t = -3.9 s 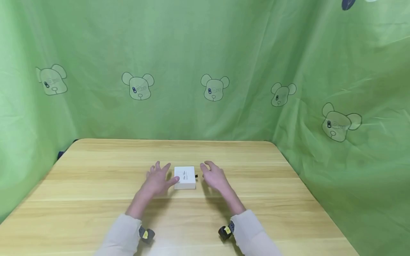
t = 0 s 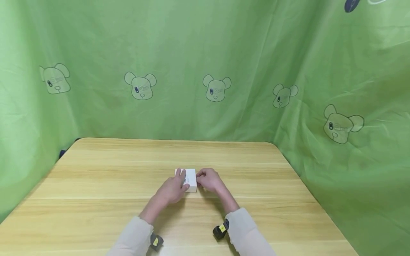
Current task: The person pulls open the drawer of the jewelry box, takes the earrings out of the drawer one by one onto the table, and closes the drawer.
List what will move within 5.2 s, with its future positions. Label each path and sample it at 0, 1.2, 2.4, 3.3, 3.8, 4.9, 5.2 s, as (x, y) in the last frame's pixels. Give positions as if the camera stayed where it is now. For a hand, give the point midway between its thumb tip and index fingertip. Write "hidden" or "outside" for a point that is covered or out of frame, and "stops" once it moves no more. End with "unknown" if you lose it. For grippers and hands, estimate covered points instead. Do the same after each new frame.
right hand: (206, 178) (207, 179) (211, 179) (213, 178) (214, 178) (218, 178) (219, 178)

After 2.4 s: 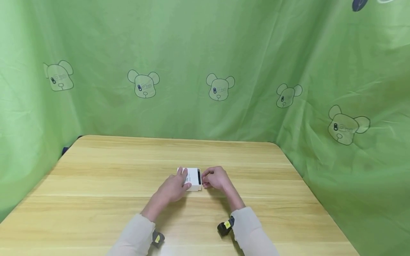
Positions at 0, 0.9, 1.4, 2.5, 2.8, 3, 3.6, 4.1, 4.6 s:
right hand: (213, 178) (215, 177) (216, 177) (220, 178) stops

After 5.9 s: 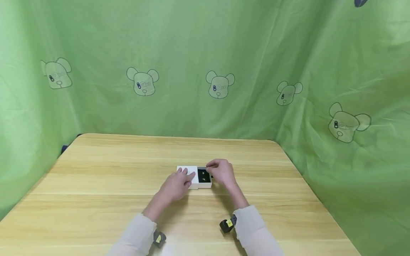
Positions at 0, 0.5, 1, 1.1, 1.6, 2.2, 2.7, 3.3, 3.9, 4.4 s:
right hand: (216, 167) (212, 170) (212, 172) (212, 173) (213, 174) (215, 175) (215, 176) (214, 176) (214, 175) (215, 171)

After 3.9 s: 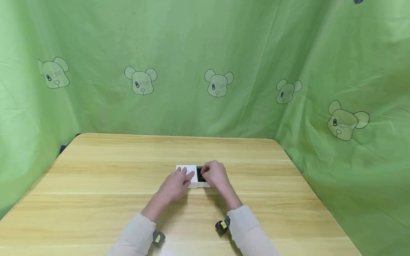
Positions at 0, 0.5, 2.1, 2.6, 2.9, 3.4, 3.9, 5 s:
small shiny earring: (202, 172) (204, 169) (233, 165) (237, 167) (238, 170) (239, 173) (240, 175) hidden
right hand: (213, 174) (214, 170) (243, 164) (248, 166) (249, 168) (250, 172) (250, 174) (245, 166)

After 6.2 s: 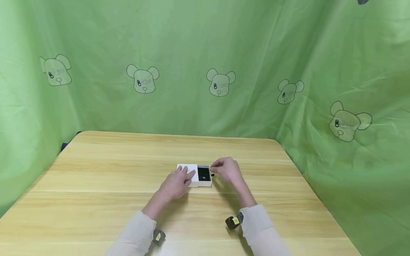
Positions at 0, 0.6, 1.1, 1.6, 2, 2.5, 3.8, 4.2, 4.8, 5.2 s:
right hand: (221, 167) (214, 172) (213, 175) (213, 177) (214, 177) (215, 177) stops

